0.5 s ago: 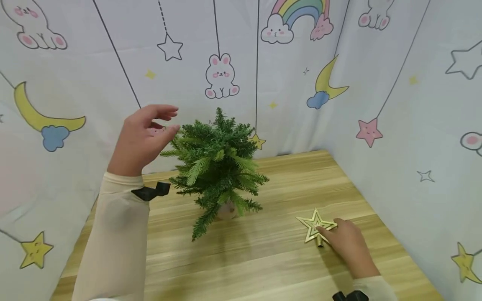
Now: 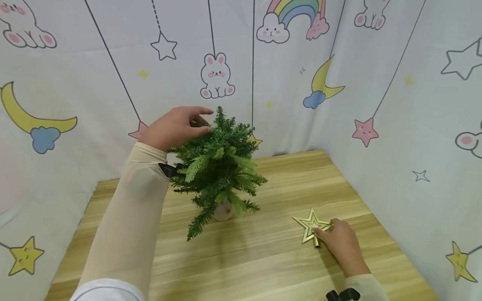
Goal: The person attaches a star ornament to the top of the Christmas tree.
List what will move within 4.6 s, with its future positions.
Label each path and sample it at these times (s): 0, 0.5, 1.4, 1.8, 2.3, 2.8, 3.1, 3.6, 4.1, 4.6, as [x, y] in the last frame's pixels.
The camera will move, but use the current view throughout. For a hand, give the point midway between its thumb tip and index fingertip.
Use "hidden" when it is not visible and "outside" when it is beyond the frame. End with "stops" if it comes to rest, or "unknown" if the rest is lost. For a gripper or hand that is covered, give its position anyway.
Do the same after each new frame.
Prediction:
gold star tree topper: [312, 226] [312, 226] [312, 234] [310, 238] [316, 224] [328, 172] [323, 141] [274, 96] [227, 73] [220, 77]
left hand: [210, 120] [207, 132] [215, 128] stops
right hand: [317, 224] [316, 224] [312, 234] [311, 234] [318, 222] [333, 174] [327, 142] [279, 96] [233, 70] [225, 73]

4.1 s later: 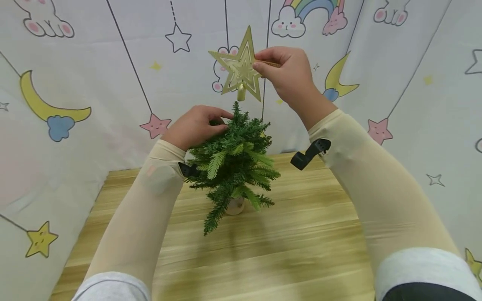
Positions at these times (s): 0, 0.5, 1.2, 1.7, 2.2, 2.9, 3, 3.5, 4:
gold star tree topper: [242, 68] [235, 71] [233, 85] [234, 86] [236, 89] [239, 92] [239, 89] [235, 86] [235, 86]
right hand: [249, 65] [240, 67] [236, 80] [239, 83] [240, 86] [243, 87] [243, 86] stops

